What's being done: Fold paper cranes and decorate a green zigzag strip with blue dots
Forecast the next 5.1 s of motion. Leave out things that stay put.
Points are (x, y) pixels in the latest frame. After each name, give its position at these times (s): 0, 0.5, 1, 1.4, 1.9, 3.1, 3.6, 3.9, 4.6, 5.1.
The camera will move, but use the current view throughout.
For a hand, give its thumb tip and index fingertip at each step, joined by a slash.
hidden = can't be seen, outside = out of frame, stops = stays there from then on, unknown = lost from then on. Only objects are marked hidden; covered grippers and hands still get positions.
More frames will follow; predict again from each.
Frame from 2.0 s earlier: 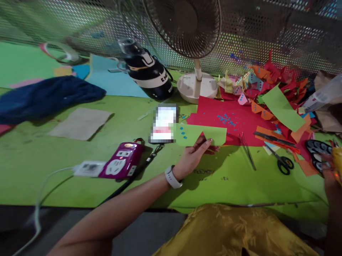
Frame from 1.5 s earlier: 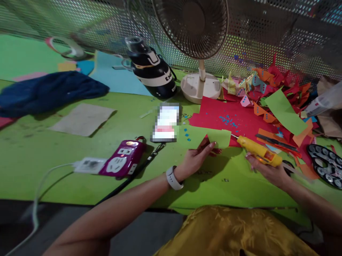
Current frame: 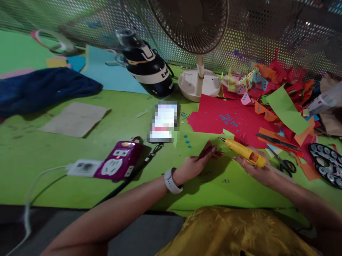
green paper strip with blue dots: (205, 140) (205, 140) (203, 138) (202, 136) (199, 133) stops
yellow hot glue gun: (246, 153) (246, 153) (248, 155) (304, 152) (319, 166) stops
metal tweezers: (245, 138) (245, 138) (245, 138) (245, 138) (245, 138) (247, 139) (256, 127) (253, 120) stops
right hand: (234, 160)/(245, 163) (235, 158)/(245, 163) (244, 157)/(247, 158) (293, 157)/(300, 152) (316, 171)/(323, 166) (249, 139)/(246, 138) (247, 127)/(245, 128) (244, 119)/(240, 121) (242, 120)/(239, 123) (244, 119)/(242, 123)

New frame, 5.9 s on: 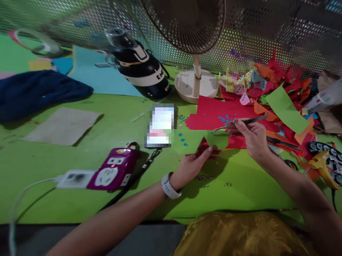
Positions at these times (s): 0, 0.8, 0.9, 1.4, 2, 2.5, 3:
metal tweezers: (242, 124) (245, 125) (245, 125) (244, 125) (245, 125) (235, 127) (232, 128)
right hand: (234, 120)/(230, 123) (237, 123)/(235, 126) (237, 122)/(234, 126) (236, 122)/(234, 126) (238, 121)/(235, 122) (225, 132)/(221, 128) (220, 138)/(220, 130)

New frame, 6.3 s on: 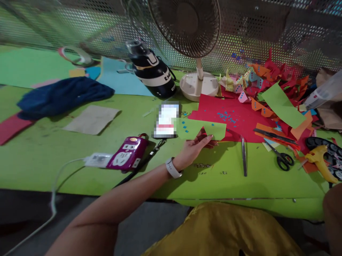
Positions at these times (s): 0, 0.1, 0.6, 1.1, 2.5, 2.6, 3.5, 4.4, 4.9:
green paper strip with blue dots: (200, 127) (199, 127) (202, 128) (209, 133) stops
yellow hot glue gun: (320, 159) (320, 159) (320, 159) (320, 159) (320, 159) (320, 159) (320, 159) (317, 159) (332, 155)
small blue paper dot: (213, 126) (212, 126) (215, 127) (224, 135) (223, 137) (222, 138) (223, 135) stops
left hand: (212, 137)/(213, 139) (212, 137)/(213, 139) (214, 138)/(215, 142) (220, 147)/(221, 154) (220, 149)/(220, 153) stops

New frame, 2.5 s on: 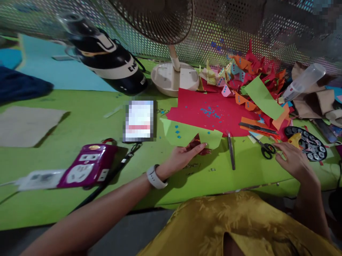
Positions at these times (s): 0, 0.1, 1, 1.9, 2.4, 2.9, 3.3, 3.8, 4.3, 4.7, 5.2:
yellow hot glue gun: (296, 142) (296, 142) (296, 142) (295, 145) (306, 140) (242, 136) (225, 142) (225, 143) (228, 145) stops
right hand: (277, 153)/(271, 146) (275, 152)/(269, 147) (269, 153)/(270, 152) (293, 153)/(298, 144) (297, 146)/(300, 138) (236, 149)/(235, 146) (226, 156)/(231, 155) (226, 156)/(232, 158) (225, 156)/(234, 158) stops

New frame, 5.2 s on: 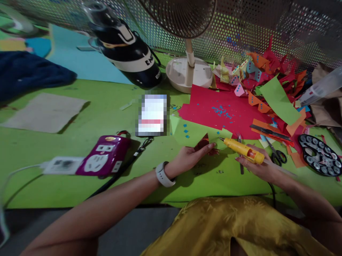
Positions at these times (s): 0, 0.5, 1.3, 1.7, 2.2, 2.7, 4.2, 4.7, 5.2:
green paper strip with blue dots: (201, 133) (200, 133) (200, 133) (201, 131) (199, 131) (190, 124) (191, 124) (190, 124) (186, 123)
yellow hot glue gun: (244, 151) (244, 151) (243, 151) (278, 152) (323, 162) (317, 160) stops
metal tweezers: (241, 159) (241, 159) (241, 159) (241, 159) (241, 159) (241, 159) (257, 150) (270, 140) (252, 131)
small blue paper dot: (218, 132) (218, 132) (217, 132) (217, 131) (215, 130) (204, 121) (206, 122) (205, 122) (201, 120)
left hand: (212, 147)/(212, 152) (213, 146)/(213, 153) (211, 147)/(211, 153) (214, 146)/(215, 150) (216, 145)/(212, 146) (206, 135)/(202, 134) (207, 135)/(205, 137) (208, 136)/(201, 137) (202, 132)/(199, 133)
right hand: (236, 159)/(246, 161) (236, 158)/(244, 161) (235, 159)/(246, 162) (260, 158)/(264, 157) (314, 163)/(323, 162) (321, 164)/(318, 162) (262, 153)/(262, 153) (272, 138)/(274, 135) (240, 128)/(239, 132)

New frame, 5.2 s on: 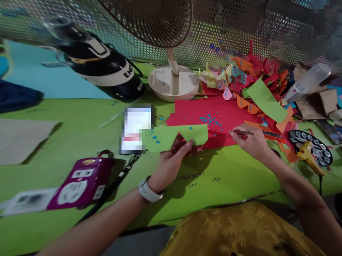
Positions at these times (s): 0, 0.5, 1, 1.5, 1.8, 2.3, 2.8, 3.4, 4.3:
green paper strip with blue dots: (175, 134) (178, 133) (178, 133) (178, 134) (179, 133) (179, 133) (179, 133) (180, 133) (186, 138)
small blue paper dot: (191, 128) (193, 128) (193, 129) (193, 129) (194, 129) (195, 128) (195, 129) (195, 129) (202, 133)
left hand: (193, 141)/(191, 142) (195, 141)/(193, 140) (195, 142)/(194, 140) (195, 142)/(194, 141) (196, 142)/(194, 141) (198, 142)/(197, 138) (197, 142)/(197, 140) (198, 142)/(196, 141) (204, 148)/(205, 149)
right hand: (232, 132)/(232, 135) (230, 130)/(227, 130) (230, 132)/(226, 132) (230, 131)/(227, 131) (231, 131)/(228, 131) (229, 132)/(226, 133) (230, 131)/(227, 132) (229, 131)/(227, 132) (237, 130)/(234, 131)

